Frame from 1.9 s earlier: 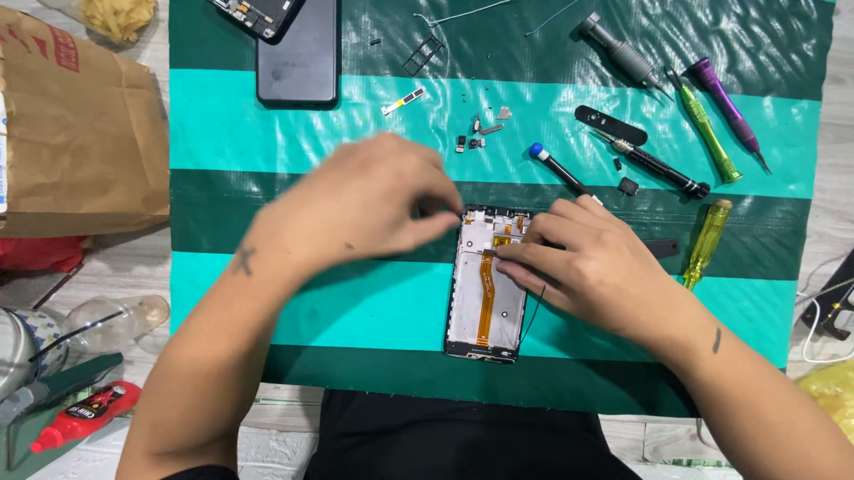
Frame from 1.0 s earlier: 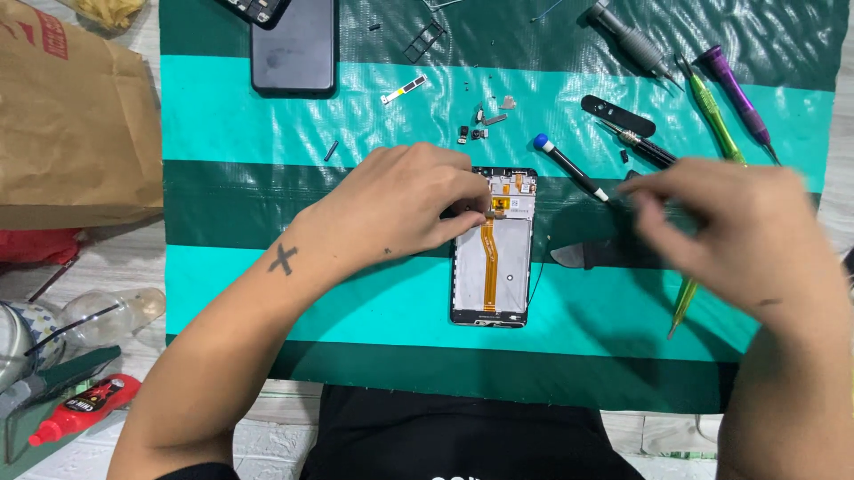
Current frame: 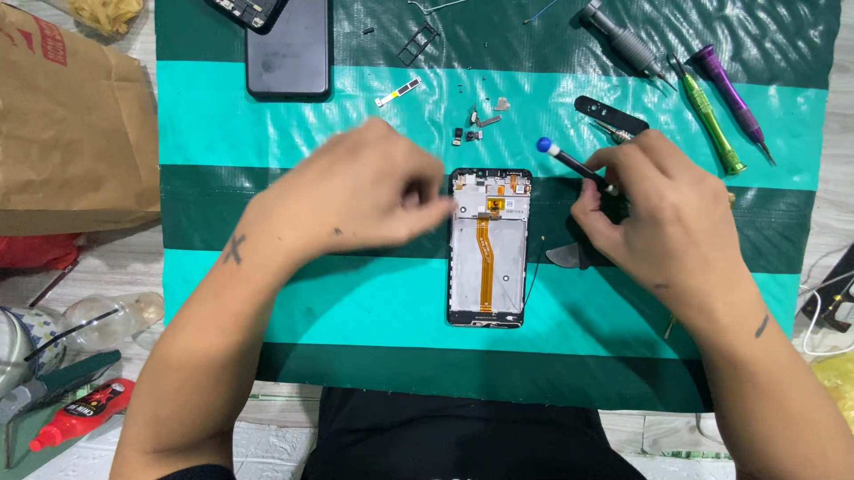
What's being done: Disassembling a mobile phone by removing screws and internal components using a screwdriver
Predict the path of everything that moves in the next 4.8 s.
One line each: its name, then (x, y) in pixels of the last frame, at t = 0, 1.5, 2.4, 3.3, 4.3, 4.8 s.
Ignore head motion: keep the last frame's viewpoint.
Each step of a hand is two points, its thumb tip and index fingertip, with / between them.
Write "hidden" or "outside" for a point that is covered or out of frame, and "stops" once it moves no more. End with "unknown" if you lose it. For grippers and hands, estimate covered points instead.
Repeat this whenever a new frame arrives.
opened phone frame with orange flex cable: (488, 248) (488, 248) (488, 248) (529, 230) (531, 170) (530, 168)
black screwdriver with blue cap: (578, 167) (769, 181) (751, 163) (784, 167) (646, 188) (637, 166)
black and silver precision screwdriver: (619, 135) (619, 135) (619, 135) (619, 135) (619, 135) (652, 157)
bunch of small phone components: (471, 133) (490, 111) (546, 48) stops
left hand: (451, 205)/(415, 217) (457, 136)/(481, 125) (516, 98)/(510, 83) (532, 327)/(536, 214) (507, 257)/(525, 209) (505, 258)/(526, 207)
right hand: (591, 179)/(595, 163) (719, 194)/(703, 194) (691, 183)/(691, 183) (666, 177)/(696, 152) (634, 207)/(636, 102) (678, 179)/(699, 168)

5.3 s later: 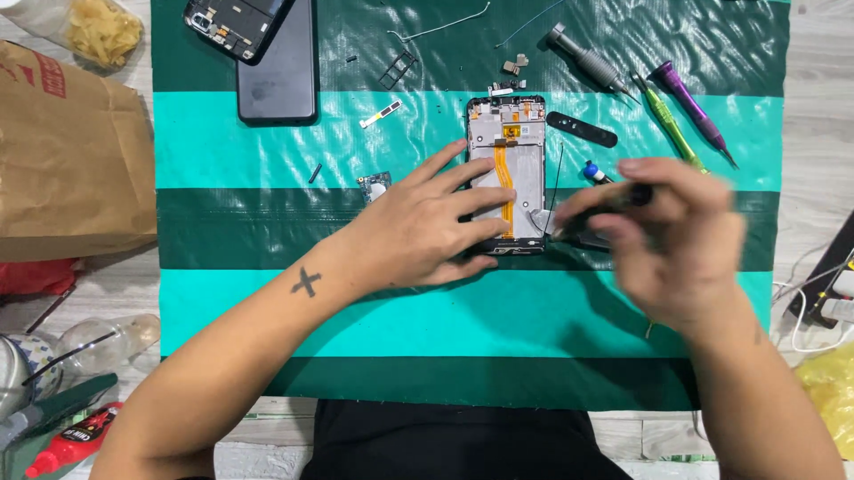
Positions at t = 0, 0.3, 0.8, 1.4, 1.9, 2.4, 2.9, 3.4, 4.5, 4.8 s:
black and silver precision screwdriver: (607, 208) (570, 217) (554, 214) (555, 220) (532, 237) hidden hidden hidden (579, 232) (624, 206)
left hand: (493, 263)/(499, 228) (493, 260)/(503, 233) (490, 260)/(507, 235) (490, 261)/(507, 233) (489, 262)/(505, 232) (487, 259)/(503, 228) (528, 249)/(558, 201) (538, 248)/(532, 208) (524, 247)/(520, 226) (524, 222)/(514, 213)
right hand: (604, 214)/(628, 181) (569, 220)/(576, 190) (561, 210)/(566, 183) (556, 214)/(564, 188) (519, 253)/(543, 224) (516, 259)/(532, 218) (533, 251)/(528, 232) (523, 263)/(523, 236) (569, 232)/(545, 216) (623, 212)/(640, 165)

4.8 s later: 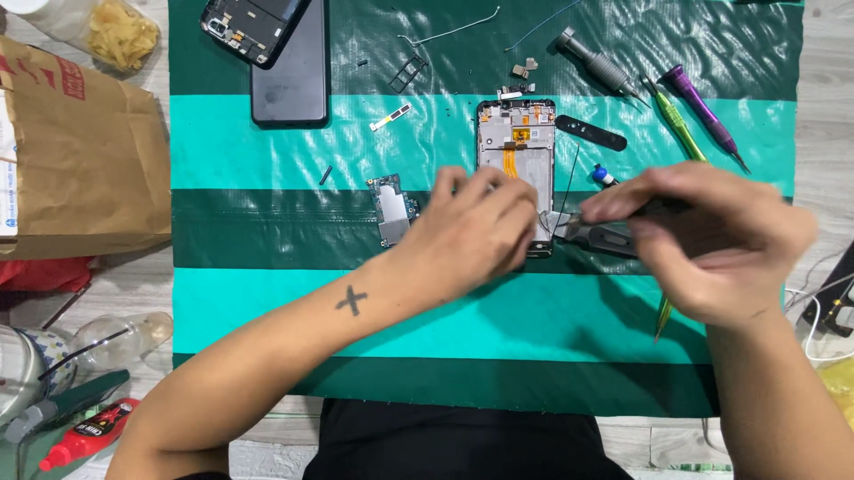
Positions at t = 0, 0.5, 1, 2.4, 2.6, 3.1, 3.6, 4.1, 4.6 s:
opened phone frame with orange flex cable: (516, 176) (517, 179) (540, 198) (517, 177) (516, 177) (517, 177) (517, 175) stops
black and silver precision screwdriver: (634, 212) (545, 234) hidden (571, 247) (570, 253) hidden hidden hidden hidden
left hand: (533, 227)/(523, 218) (448, 110)/(448, 103) (455, 151)/(468, 139) (503, 255)/(511, 234) (505, 255)/(509, 234) (501, 259)/(506, 236) (522, 261)/(533, 235) (556, 274)/(573, 210) (518, 261)/(578, 164)
right hand: (633, 218)/(650, 171) (504, 271)/(499, 230) (519, 278)/(528, 250) (530, 255)/(539, 237) (524, 263)/(541, 241) (518, 268)/(523, 255) (538, 243)/(539, 216) (538, 262)/(527, 236) (556, 252)/(521, 234)

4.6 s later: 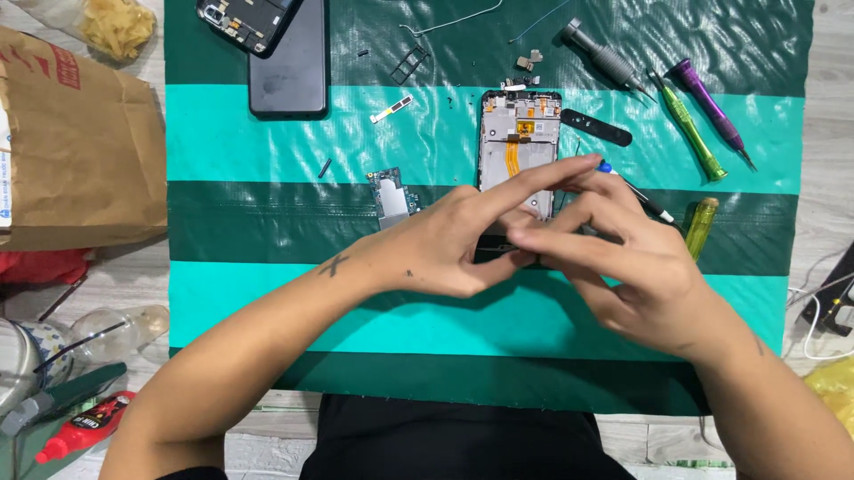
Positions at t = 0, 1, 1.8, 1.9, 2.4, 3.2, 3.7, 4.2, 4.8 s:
opened phone frame with orange flex cable: (518, 165) (517, 173) (517, 171) (517, 171) (516, 170) (517, 171) (529, 173) (536, 173) (524, 174)
black and silver precision screwdriver: hidden hidden (591, 247) (591, 247) (592, 254) (574, 259) hidden hidden (600, 240)
left hand: (520, 257)/(585, 158) (559, 268)/(580, 165) (517, 256)/(523, 233) (519, 256)/(521, 233) (518, 258)/(520, 231) (520, 258)/(522, 237) (546, 255)/(586, 158) (608, 288)/(638, 141) (488, 237)/(501, 207)
right hand: (560, 249)/(525, 230) (532, 272)/(516, 236) (564, 238)/(546, 214) (565, 237)/(546, 214) (573, 250)/(540, 234) (570, 260)/(556, 245) (589, 260)/(558, 244) (576, 270)/(555, 242) (586, 249)/(602, 206)

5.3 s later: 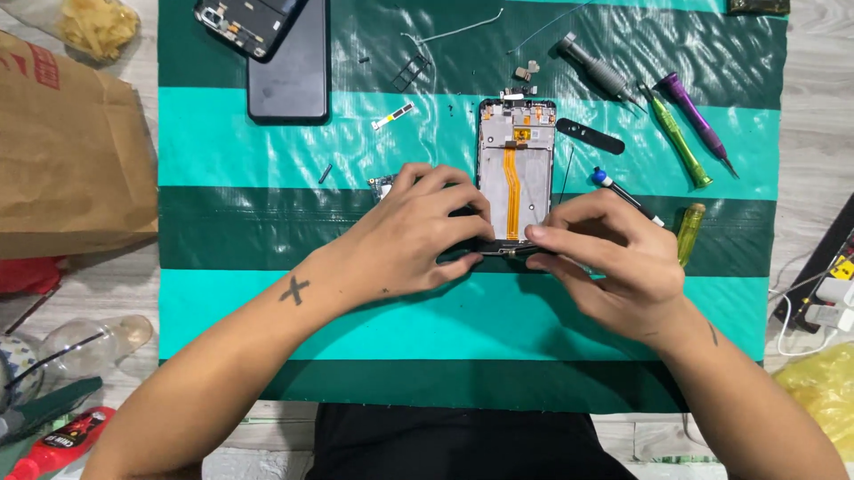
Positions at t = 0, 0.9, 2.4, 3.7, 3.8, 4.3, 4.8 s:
black and silver precision screwdriver: (536, 248) (526, 258) (527, 258) (521, 257) (520, 255) (528, 252) (524, 249)
left hand: (480, 259)/(488, 236) (478, 260)/(493, 210) (486, 258)/(511, 194) (530, 277)/(568, 176) (529, 260)/(558, 176) (470, 259)/(483, 225) (479, 257)/(472, 248)
right hand: (533, 253)/(535, 228) (509, 256)/(505, 234) (506, 269)/(504, 240) (522, 265)/(504, 230) (509, 265)/(501, 232) (525, 254)/(532, 232) (522, 250)/(535, 228)

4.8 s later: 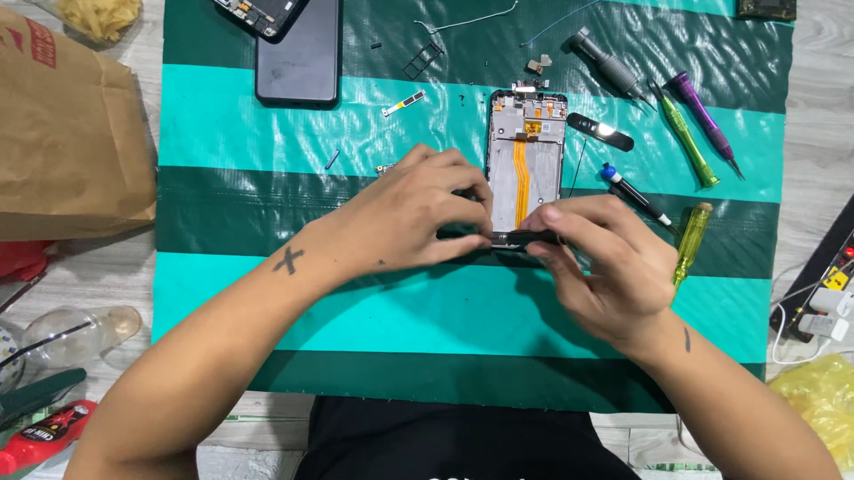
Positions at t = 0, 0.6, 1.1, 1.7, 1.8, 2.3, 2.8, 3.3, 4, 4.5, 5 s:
black and silver precision screwdriver: (536, 237) (534, 239) hidden hidden hidden hidden hidden hidden (561, 232) (539, 241) (534, 238)
left hand: (486, 248)/(479, 239) (458, 145)/(458, 135) (487, 231)/(506, 225) (533, 254)/(552, 152) (504, 260)/(554, 141) (510, 254)/(550, 162) (466, 254)/(482, 222) (473, 251)/(477, 237) (487, 235)/(477, 240) (468, 231)/(469, 214) (471, 240)/(468, 214)
right hand: (534, 240)/(549, 216) (523, 241)/(532, 215) (501, 246)/(501, 226) (496, 245)/(495, 219) (511, 231)/(497, 218) (504, 238)/(493, 222) (517, 250)/(487, 226) (521, 262)/(509, 239) (545, 232)/(541, 211) (524, 239)/(514, 219) (520, 237)/(513, 213)

